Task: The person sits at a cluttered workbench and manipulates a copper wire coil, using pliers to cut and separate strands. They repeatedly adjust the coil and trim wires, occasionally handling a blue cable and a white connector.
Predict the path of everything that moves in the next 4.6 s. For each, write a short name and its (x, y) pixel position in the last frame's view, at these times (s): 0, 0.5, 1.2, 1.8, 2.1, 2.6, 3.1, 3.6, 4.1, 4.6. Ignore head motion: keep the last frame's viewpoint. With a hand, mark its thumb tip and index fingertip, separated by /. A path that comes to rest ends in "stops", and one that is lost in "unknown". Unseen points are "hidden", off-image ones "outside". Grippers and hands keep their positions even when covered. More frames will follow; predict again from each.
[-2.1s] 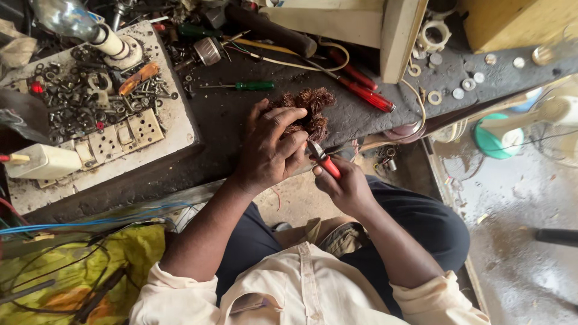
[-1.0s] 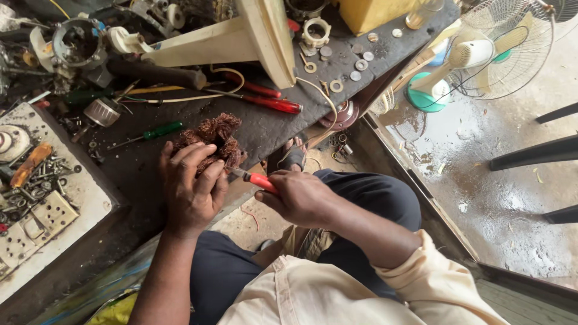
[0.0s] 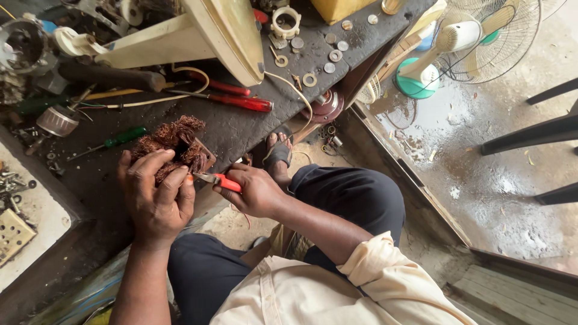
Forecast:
copper wire coil (motor stator): (172, 149) (161, 156) (151, 158) (154, 159) (149, 151) (150, 145) (145, 147) (147, 150) (146, 148) (142, 154)
red-handled cutting pliers: (224, 183) (227, 184) (243, 155) (199, 127) stops
left hand: (190, 175)/(185, 169) (194, 181)/(161, 162) (176, 177)/(160, 173) (181, 183)/(166, 174) (176, 184)/(157, 177) (175, 176)/(160, 165) (171, 175)/(165, 169) (173, 178)/(162, 172) (171, 178)/(161, 174) (168, 179)/(158, 176)
right hand: (218, 192)/(229, 187) (225, 202)/(228, 190) (239, 172)/(245, 159) (198, 166)/(186, 162) (187, 171)/(168, 167) (183, 173)/(169, 162) (183, 172)/(164, 165) (203, 172)/(169, 165) (191, 172)/(169, 165) (206, 160)/(196, 142)

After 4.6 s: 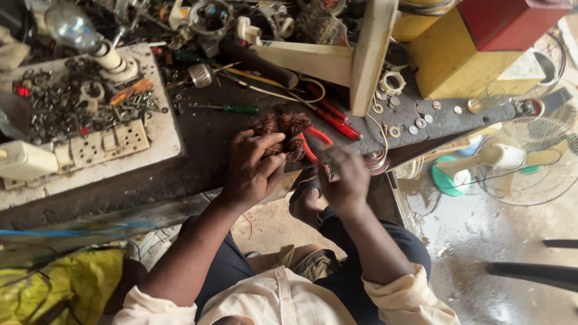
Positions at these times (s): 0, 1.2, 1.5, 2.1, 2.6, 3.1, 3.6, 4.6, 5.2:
copper wire coil (motor stator): (278, 135) (278, 139) (279, 139) (279, 137) (280, 137) (279, 134) (282, 133) (294, 149) (293, 146)
red-handled cutting pliers: (312, 138) (335, 188) (324, 201) (320, 185) (314, 184) (305, 184) (302, 180) (311, 187) (312, 192)
left hand: (282, 163)/(281, 157) (296, 165)/(280, 161) (293, 161)/(281, 162) (290, 160)/(280, 159) (292, 164)/(284, 160) (289, 164)/(282, 153) (287, 164)/(294, 154) (284, 181)/(323, 147) (284, 175)/(300, 154)
right hand: (315, 162)/(322, 145) (336, 200)/(338, 179) (322, 218)/(318, 202) (318, 203)/(318, 178) (313, 200)/(315, 179) (302, 198)/(306, 177) (300, 193)/(308, 171) (308, 198)/(315, 174) (309, 200)/(311, 177)

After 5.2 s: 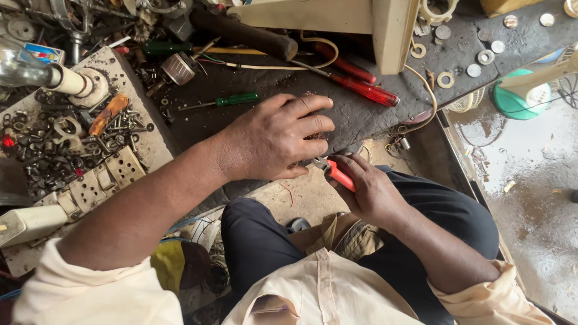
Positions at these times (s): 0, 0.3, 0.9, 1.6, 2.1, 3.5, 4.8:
red-handled cutting pliers: (338, 174) (339, 180) (343, 186) (335, 176) (337, 171) (377, 184) (317, 110)
left hand: (300, 172)/(315, 147) (311, 170)/(311, 152) (313, 172)/(315, 153) (307, 169)/(305, 157) (309, 180)/(329, 153) (312, 179)/(319, 157) (311, 166)/(305, 162)
right hand: (335, 185)/(334, 158) (334, 198)/(327, 178) (339, 202)/(339, 188) (320, 186)/(321, 178) (337, 194)/(328, 185) (367, 205)/(379, 179) (317, 166)/(317, 152)

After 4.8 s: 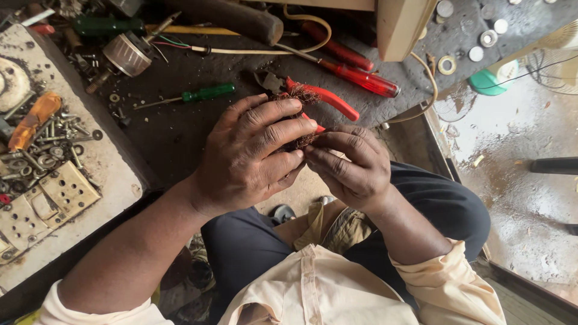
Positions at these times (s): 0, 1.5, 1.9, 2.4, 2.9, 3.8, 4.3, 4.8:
copper wire coil (motor stator): (291, 122) (296, 127) stops
left hand: (303, 163)/(296, 159) (298, 163)/(283, 167) (298, 166)/(286, 167) (300, 163)/(288, 164) (301, 164)/(291, 164) (296, 169)/(278, 173) (298, 167)/(284, 170) (301, 168)/(282, 170)
right hand: (308, 161)/(310, 147) (340, 132)/(341, 127) (329, 153)/(344, 123) (333, 128)/(341, 123) (330, 116)/(340, 104) (307, 163)/(307, 150) (332, 129)/(335, 120) (303, 169)/(309, 154)

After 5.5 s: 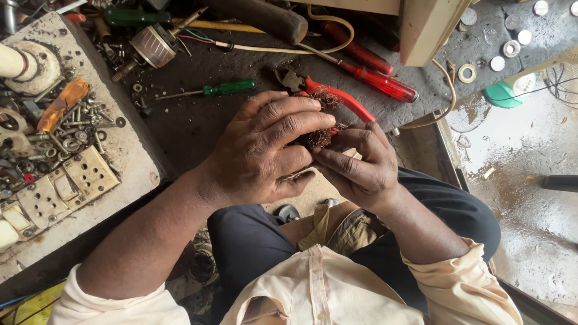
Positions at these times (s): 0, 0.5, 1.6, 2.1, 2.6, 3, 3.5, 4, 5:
copper wire coil (motor stator): (313, 123) (304, 143) (308, 126) (302, 124) (299, 120) (300, 128) (296, 119) stops
left hand: (315, 176)/(303, 161) (325, 211)/(331, 118) (310, 180)/(296, 169) (306, 173)/(299, 168) (295, 172)/(294, 169) (297, 174)/(293, 169) (295, 173)/(291, 169) (290, 174)/(283, 173) (286, 170)/(281, 167)
right hand: (312, 166)/(316, 150) (299, 169)/(307, 147) (312, 153)/(320, 140) (310, 152)/(318, 139) (307, 152)/(315, 140) (303, 177)/(318, 146) (311, 150)/(317, 138) (316, 147)/(319, 135) (309, 153)/(313, 140)

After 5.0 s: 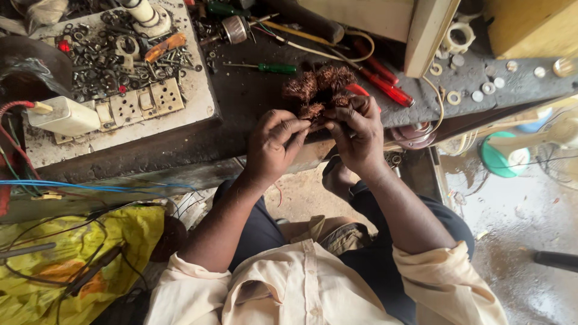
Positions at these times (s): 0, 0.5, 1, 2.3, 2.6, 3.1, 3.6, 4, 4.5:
copper wire coil (motor stator): (319, 94) (318, 97) (323, 104) (333, 92) (330, 95) (330, 98) (328, 101) (329, 98) (331, 96)
left hand: (307, 131)/(305, 123) (301, 129)/(295, 130) (308, 141)/(304, 126) (327, 131)/(324, 121) (327, 131)/(323, 122) (326, 134)/(322, 124) (322, 138)/(320, 130) (331, 137)/(325, 125) (335, 130)/(333, 123)
right hand: (325, 125)/(330, 113) (326, 126)/(330, 114) (330, 131)/(336, 120) (341, 129)/(344, 114) (337, 134)/(341, 118) (336, 133)/(341, 118) (339, 129)/(342, 117) (344, 129)/(343, 117) (344, 129)/(343, 116)

